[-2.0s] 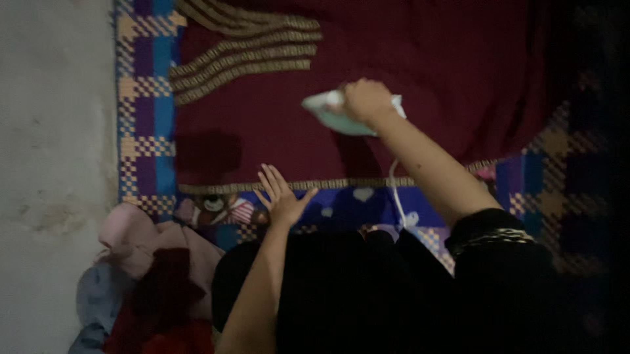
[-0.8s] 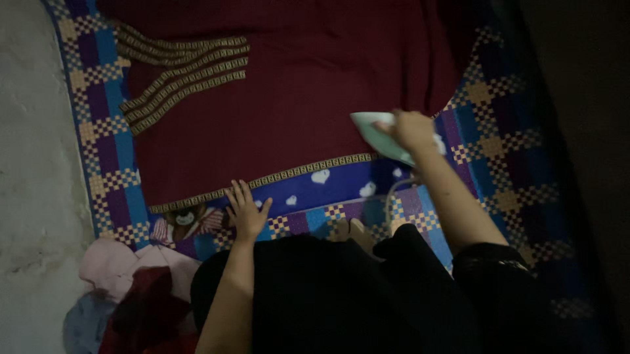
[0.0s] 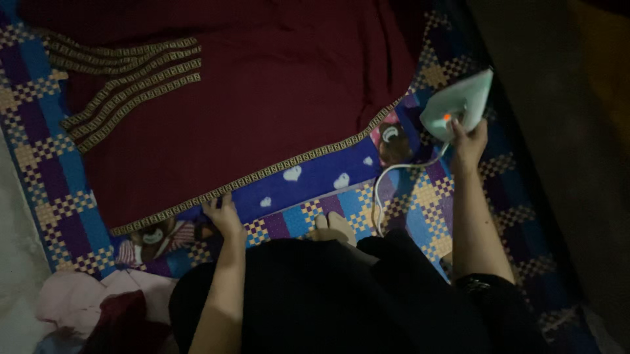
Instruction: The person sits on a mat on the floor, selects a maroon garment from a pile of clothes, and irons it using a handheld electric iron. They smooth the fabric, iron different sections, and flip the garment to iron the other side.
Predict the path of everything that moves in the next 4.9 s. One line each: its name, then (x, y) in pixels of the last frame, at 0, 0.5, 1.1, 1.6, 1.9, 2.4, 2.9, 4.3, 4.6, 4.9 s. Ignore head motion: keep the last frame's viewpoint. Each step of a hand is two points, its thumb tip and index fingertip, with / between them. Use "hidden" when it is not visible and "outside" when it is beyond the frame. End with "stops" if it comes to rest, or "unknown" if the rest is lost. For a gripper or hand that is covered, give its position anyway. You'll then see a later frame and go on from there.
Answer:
mint green and white electric iron: (456, 108) (464, 128) (452, 148) stops
maroon garment with gold trim: (246, 93) (246, 93) (243, 90) (235, 72) (214, 70) (181, 66) (166, 106) (221, 133) stops
left hand: (228, 191)/(205, 194) (225, 189)/(228, 189) (236, 162)/(247, 171) (163, 156)/(165, 150) (36, 194)/(29, 176) (32, 177)/(37, 170) outside (213, 223)/(208, 230) (208, 225)/(199, 230) (238, 213)/(235, 203)
right hand: (454, 120)/(466, 116) (457, 138)/(473, 135) (364, 144)/(351, 148) (399, 27)/(382, 13) (442, 26)/(433, 7) (379, 2)/outside (446, 53)/(481, 25) (370, 154)/(372, 150) (389, 166)/(405, 158) (451, 157)/(474, 155)

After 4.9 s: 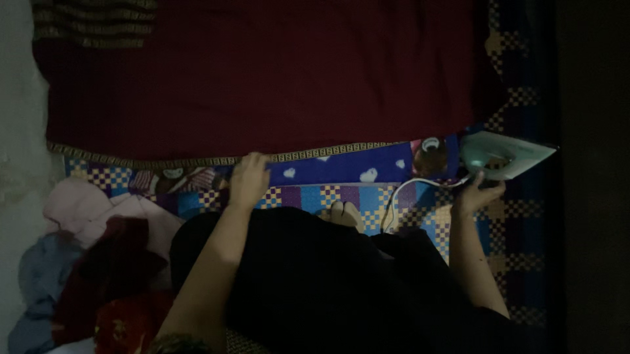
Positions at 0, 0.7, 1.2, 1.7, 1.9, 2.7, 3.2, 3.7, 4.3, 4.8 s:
mint green and white electric iron: (502, 156) (366, 122) (353, 62) (419, 116) (370, 142) (292, 143) (263, 144) (311, 139) (230, 153) (221, 162)
maroon garment with gold trim: (271, 79) (249, 63) (247, 67) (233, 71) (233, 71) (233, 71) (233, 71) (232, 87) (227, 85) (218, 90)
left hand: (267, 168)/(266, 158) (287, 165)/(284, 156) (282, 186)/(292, 175) (289, 146)/(291, 134) (258, 111)/(251, 103) (240, 168)/(183, 150) (200, 167)/(156, 169) (179, 166)/(180, 170) (193, 165)/(196, 169) (181, 172)/(191, 179)
right hand: (481, 169)/(503, 172) (358, 130)/(372, 111) (343, 56)/(364, 43) (406, 107)/(431, 96) (361, 150)/(372, 130) (288, 153)/(291, 135) (262, 147)/(264, 127) (303, 140)/(319, 121) (229, 161)/(240, 135) (221, 172)/(229, 149)

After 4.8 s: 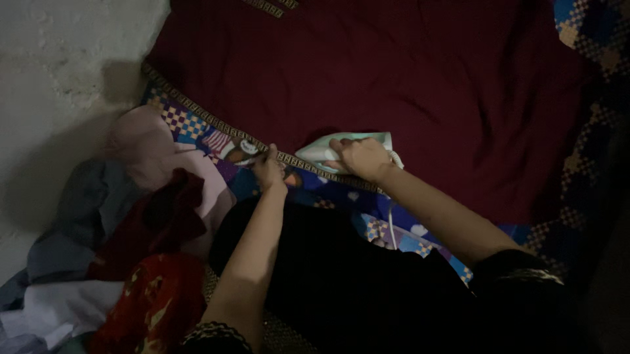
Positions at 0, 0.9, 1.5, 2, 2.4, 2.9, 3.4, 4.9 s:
mint green and white electric iron: (343, 152) (448, 181) (481, 196) (416, 182) (410, 157) (515, 196) (434, 194) (356, 153)
maroon garment with gold trim: (369, 88) (384, 106) (391, 104) (396, 108) (399, 107) (395, 104) (404, 87) (404, 87)
left hand: (272, 143)/(277, 152) (272, 147)/(272, 146) (344, 176)/(341, 179) (335, 179)/(338, 186) (334, 181)/(338, 188) (339, 174)/(339, 177) (333, 171)/(329, 174) (293, 152)/(281, 144)
right hand: (325, 160)/(337, 141) (437, 178)/(450, 165) (454, 201)/(468, 184) (392, 185)/(404, 169) (382, 154)/(397, 139) (499, 178)/(522, 177) (404, 196)/(418, 182) (341, 156)/(341, 138)

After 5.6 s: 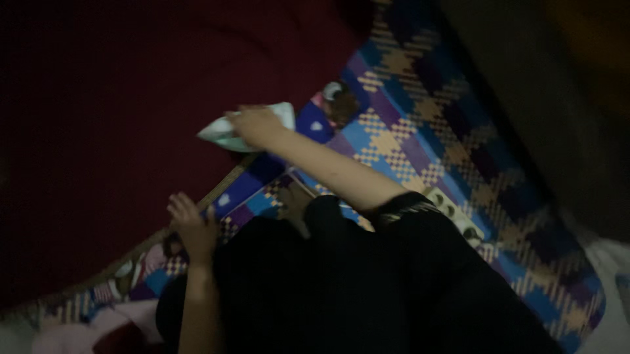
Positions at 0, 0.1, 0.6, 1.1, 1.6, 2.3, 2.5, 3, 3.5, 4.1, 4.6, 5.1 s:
mint green and white electric iron: (246, 128) (249, 118) (252, 118) (290, 81) (352, 41) (383, 80) (381, 84) (385, 91) stops
maroon garment with gold trim: (148, 113) (148, 113) (148, 113) (148, 113) (148, 113) (127, 136) (126, 133) (140, 126) (123, 121) (114, 135) (121, 139) (123, 136)
left hand: (211, 202)/(179, 192) (215, 204)/(183, 193) (221, 209)/(191, 195) (211, 216)/(188, 203) (188, 221)/(194, 217) (199, 193)/(205, 194) (192, 190)/(203, 188) (173, 201)/(189, 197) (29, 260)/(45, 244) (2, 286)/(22, 273) (48, 280)/(63, 272) (66, 280)/(80, 273)
right hand: (232, 133)/(225, 111) (227, 127)/(219, 107) (213, 129)/(205, 110) (283, 69)/(280, 61) (373, 68)/(382, 47) (386, 101)/(401, 84) (384, 105)/(402, 92) (298, 100)/(297, 116) (305, 74)/(315, 62) (309, 103)/(309, 104) (272, 118)/(274, 113) (267, 107)/(262, 101)

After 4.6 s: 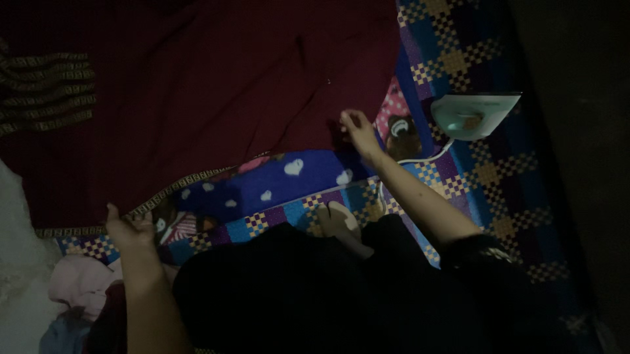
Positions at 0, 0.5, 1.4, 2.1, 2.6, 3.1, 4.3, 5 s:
mint green and white electric iron: (472, 116) (472, 116) (472, 116) (472, 116) (472, 116) (472, 116) (361, 119) (394, 130)
maroon garment with gold trim: (207, 96) (211, 94) (220, 88) (172, 41) (181, 97) (213, 116) (208, 123) (208, 123)
left hand: (110, 203)/(119, 200) (121, 208)/(131, 206) (91, 198)/(103, 199) outside (28, 227)/(21, 215) (83, 254)/(80, 241) (283, 202)/(254, 176) (273, 203)/(247, 177)
right hand: (344, 116)/(345, 112) (346, 105)/(343, 98) (395, 111)/(392, 105) outside (422, 90)/(420, 72) (422, 142)/(419, 130) (358, 127)/(349, 107) (400, 100)/(395, 93)

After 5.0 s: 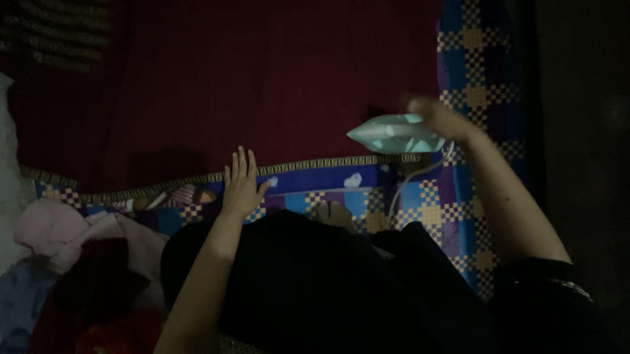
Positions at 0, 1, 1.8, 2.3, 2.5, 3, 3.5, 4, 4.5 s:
mint green and white electric iron: (399, 134) (395, 131) (281, 133) (214, 141) (192, 136) (201, 68) (153, 73) (153, 63) (233, 105)
maroon garment with gold trim: (231, 88) (231, 88) (231, 88) (218, 70) (216, 72) (225, 80) (235, 72) stops
left hand: (270, 181)/(250, 151) (244, 181)/(248, 168) (190, 164)/(182, 164) (136, 175)/(116, 165) (117, 192)/(98, 180) (128, 194)/(111, 191) (196, 165)/(132, 173) (195, 169)/(135, 175) (181, 167)/(139, 158)
right hand: (410, 107)/(405, 102) (391, 135)/(388, 118) (280, 142)/(272, 123) (211, 150)/(203, 132) (184, 139)/(181, 121) (195, 65)/(193, 49) (151, 72)/(147, 59) (143, 57)/(145, 43) (241, 106)/(230, 90)

